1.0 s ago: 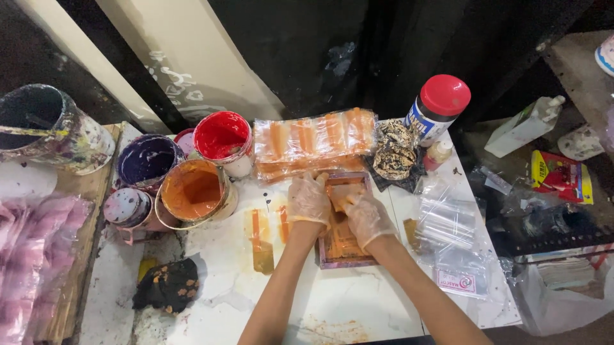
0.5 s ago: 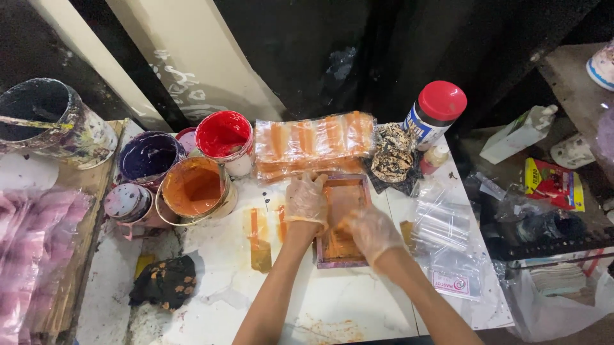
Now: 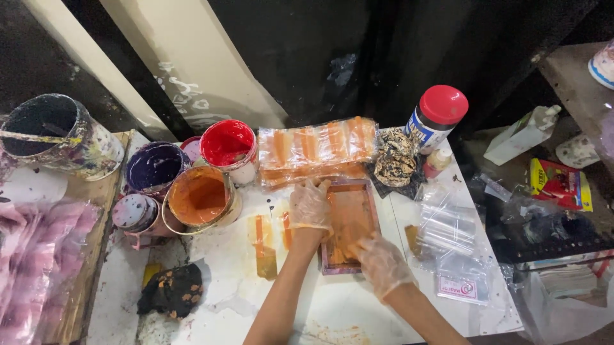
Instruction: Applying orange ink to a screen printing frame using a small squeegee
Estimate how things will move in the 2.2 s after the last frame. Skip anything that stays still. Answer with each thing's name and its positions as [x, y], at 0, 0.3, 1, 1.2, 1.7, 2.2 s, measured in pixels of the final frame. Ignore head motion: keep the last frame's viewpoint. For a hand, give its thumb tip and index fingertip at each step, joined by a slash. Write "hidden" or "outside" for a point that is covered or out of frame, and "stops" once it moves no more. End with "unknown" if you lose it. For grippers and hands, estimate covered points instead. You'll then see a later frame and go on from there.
small orange squeegee: [353, 249] [347, 198] [353, 187] [353, 187] [353, 187] [365, 179]
wooden screen printing frame: [349, 227] [349, 227] [349, 228] [351, 226] [351, 225] [361, 221]
left hand: [322, 212]/[327, 185] [325, 195]/[332, 185] [297, 186]/[303, 174] [297, 194]/[303, 183] [301, 213]/[305, 189] [297, 213]/[304, 191]
right hand: [371, 276]/[362, 255] [360, 204]/[352, 197] [368, 206]/[373, 204] [359, 209]/[372, 208] [364, 209]/[373, 211] [375, 198]/[381, 201]

